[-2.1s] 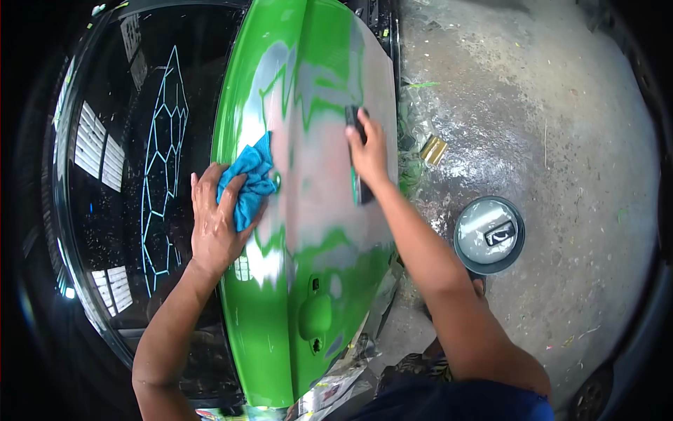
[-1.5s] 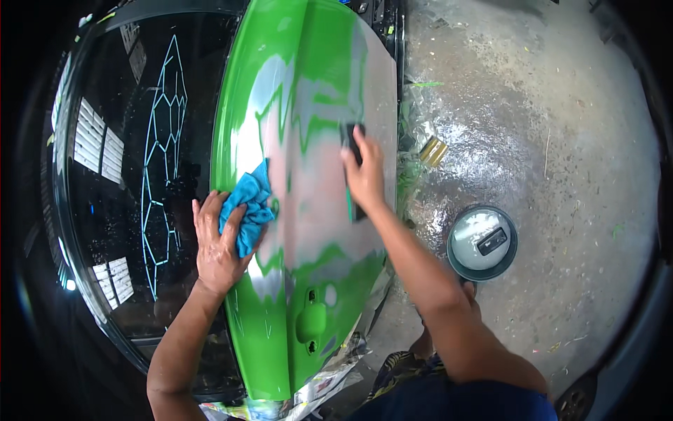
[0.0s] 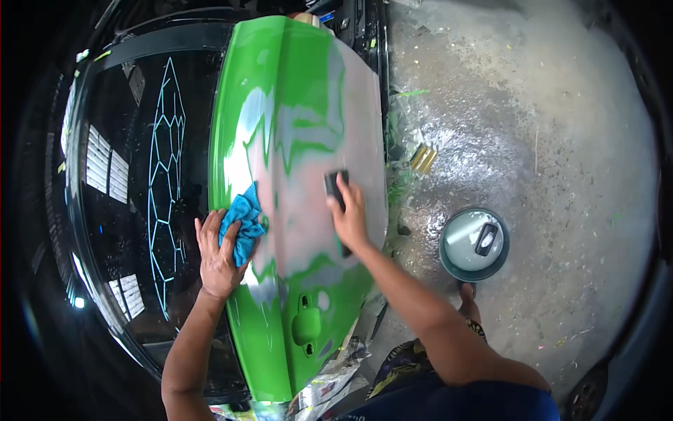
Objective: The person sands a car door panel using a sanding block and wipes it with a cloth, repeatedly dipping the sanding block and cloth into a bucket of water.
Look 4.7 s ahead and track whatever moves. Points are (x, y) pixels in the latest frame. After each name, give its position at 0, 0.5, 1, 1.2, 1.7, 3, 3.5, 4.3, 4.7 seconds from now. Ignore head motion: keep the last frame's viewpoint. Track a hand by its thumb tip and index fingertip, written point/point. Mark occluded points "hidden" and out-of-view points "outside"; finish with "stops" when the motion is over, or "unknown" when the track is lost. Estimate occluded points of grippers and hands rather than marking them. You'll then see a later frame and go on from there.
green sanding block with black sandpaper: (343, 210) (501, 233) (626, 166) hidden hidden (393, 160) (344, 207) (321, 226) (323, 243)
blue cloth: (243, 222) (273, 172) (586, 144) (637, 142) hidden (232, 151) (260, 224) (250, 295) (252, 300)
left hand: (248, 246)/(236, 220) (276, 184)/(257, 157) (588, 109)/(587, 98) (636, 87)/(642, 109) unknown
right hand: (329, 199)/(339, 176) (515, 183)/(484, 196) (640, 123)/(616, 116) unknown

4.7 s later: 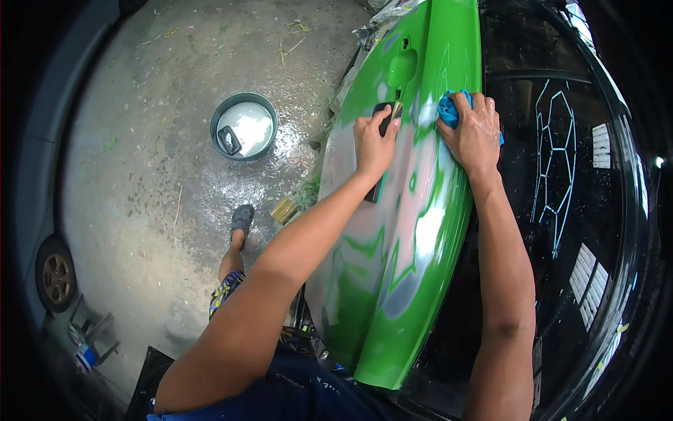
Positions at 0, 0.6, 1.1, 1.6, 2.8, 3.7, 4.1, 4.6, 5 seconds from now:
green sanding block with black sandpaper: (381, 152) (387, 168) (384, 167) (382, 157) (379, 146) (392, 172) (374, 150) (387, 207) (377, 230)
blue cloth: (454, 109) (456, 112) (454, 109) (454, 111) (452, 105) (456, 111) (453, 104) (463, 114) (468, 116)
left hand: (402, 128)/(392, 111) (405, 132)/(397, 115) (401, 130)/(392, 115) (403, 130)/(395, 115) (399, 127)/(393, 112) (408, 135)/(401, 119) (395, 128)/(387, 114) (401, 173)/(393, 155) (398, 205)/(390, 185)
right hand: (447, 120)/(455, 97) (449, 119)/(457, 97) (445, 118)/(454, 96) (443, 117)/(458, 103) (445, 114)/(457, 96) (447, 115)/(460, 97) (444, 114)/(457, 96) (452, 121)/(464, 102) (459, 120)/(471, 104)

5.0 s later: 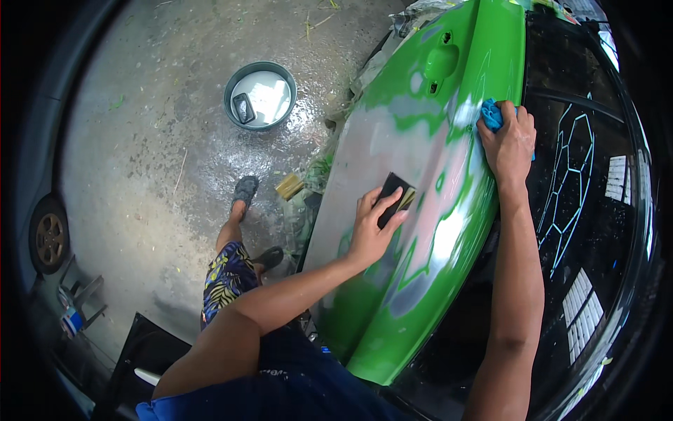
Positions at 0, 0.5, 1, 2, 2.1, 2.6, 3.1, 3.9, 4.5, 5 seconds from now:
green sanding block with black sandpaper: (383, 219) (389, 179) (405, 162) (404, 153) (391, 143) (390, 196) (385, 145) (383, 76) (377, 161) (363, 225)
blue cloth: (493, 116) (488, 108) (485, 108) (483, 102) (477, 102) (488, 109) (488, 106) (487, 117) (496, 132) (498, 116)
left hand: (407, 196)/(402, 174) (410, 162)/(404, 142) (426, 127)/(415, 110) (428, 128)/(420, 111) (418, 122)/(410, 105) (413, 159)/(406, 139) (406, 125)/(398, 108) (408, 66)/(402, 54) (406, 148)/(400, 126) (387, 214)/(384, 191)
right hand: (483, 119)/(498, 104) (481, 112)/(496, 97) (475, 111)/(490, 95) (474, 112)/(489, 95) (471, 110)/(487, 92) (478, 115)/(493, 99) (480, 112)/(494, 98) (485, 126)/(497, 111) (492, 136)/(503, 124) (493, 119)/(506, 107)

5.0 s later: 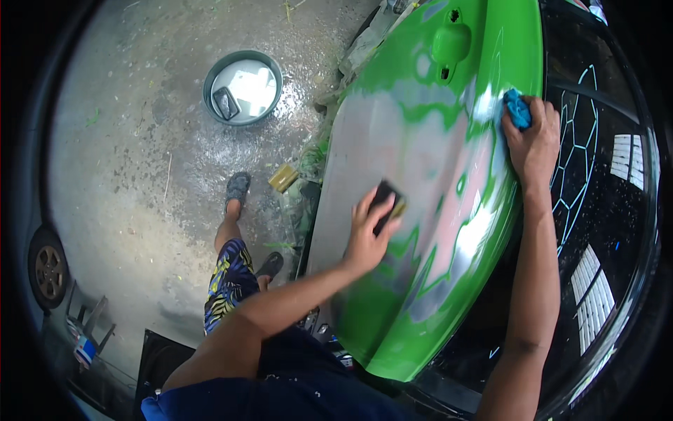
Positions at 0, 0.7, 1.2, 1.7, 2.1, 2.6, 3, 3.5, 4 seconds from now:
green sanding block with black sandpaper: (374, 225) (360, 135) (374, 148) (371, 197) (367, 139) (378, 179) (372, 130) (379, 192) (372, 234)
blue cloth: (517, 109) (511, 85) (529, 104) (535, 109) (531, 104) (529, 109) (524, 97) (525, 108) (527, 110)
left hand: (399, 212)/(394, 187) (386, 129)/(376, 108) (387, 142)/(379, 120) (392, 187)/(386, 164) (381, 130)/(373, 110) (399, 169)/(393, 148) (390, 128)/(384, 108) (403, 184)/(399, 161) (396, 219)/(393, 194)
right hand: (511, 113)/(525, 100) (502, 86)/(517, 74) (512, 96)/(526, 86) (523, 105)/(537, 97) (516, 98)/(530, 88) (519, 104)/(532, 95) (511, 94)/(525, 83) (518, 105)/(530, 95) (520, 109)/(533, 100)

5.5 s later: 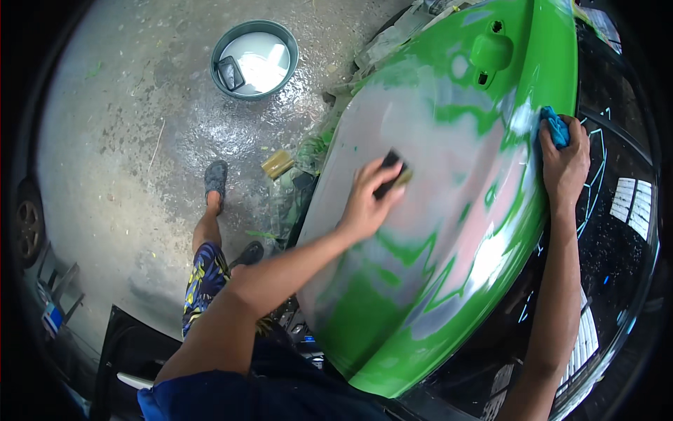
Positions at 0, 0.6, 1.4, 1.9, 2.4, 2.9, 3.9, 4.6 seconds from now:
green sanding block with black sandpaper: (375, 194) (362, 89) (361, 199) (364, 159) (356, 128) (346, 124) (343, 131) (339, 231)
blue cloth: (556, 127) (549, 106) (563, 132) (565, 129) (559, 119) (565, 114) (579, 117) (593, 136)
left hand: (398, 193)/(397, 169) (395, 84)/(390, 69) (381, 196)/(378, 173) (382, 155)/(377, 134) (381, 125)/(375, 109) (371, 115)/(363, 101) (367, 134)/(361, 118) (362, 219)/(356, 196)
right hand: (548, 123)/(561, 117) (548, 108)/(560, 104) (554, 125)/(566, 120) (555, 124)/(566, 120) (554, 119)/(565, 114) (556, 114)/(566, 108) (570, 120)/(576, 115) (584, 134)/(591, 130)

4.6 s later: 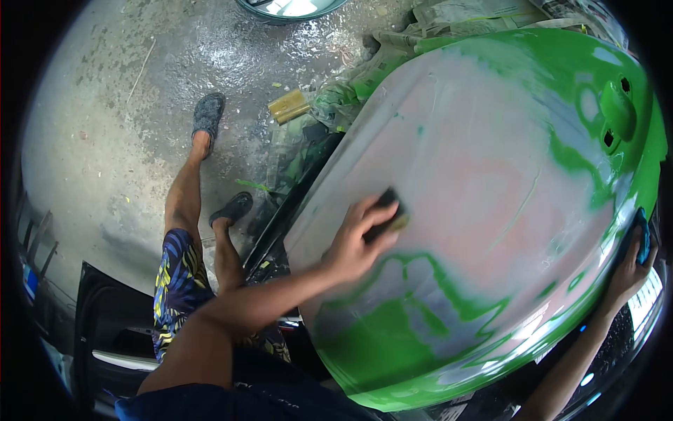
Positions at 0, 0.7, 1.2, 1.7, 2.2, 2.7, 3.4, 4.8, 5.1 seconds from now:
green sanding block with black sandpaper: (364, 232) (401, 160) (398, 199) (398, 205) (412, 132) (434, 61) (413, 204) (396, 231) (382, 245)
blue cloth: (641, 236) (633, 237) (630, 241) (631, 244) (633, 245) (633, 231) (628, 244) (631, 228) (630, 219)
left hand: (396, 223)/(397, 193) (427, 158)/(427, 130) (432, 189)/(434, 160) (435, 187)/(435, 160) (439, 122)/(433, 97) (465, 62)/(459, 40) (446, 188)/(449, 155) (425, 220)/(427, 187) (419, 227)/(425, 199)
right hand: (638, 231)/(642, 226) (633, 231)/(636, 226) (629, 237)/(634, 233) (630, 241)/(635, 240) (630, 239)/(636, 237) (630, 230)/(635, 227) (626, 240)/(630, 237) (630, 219)/(638, 216) (628, 215)/(636, 211)

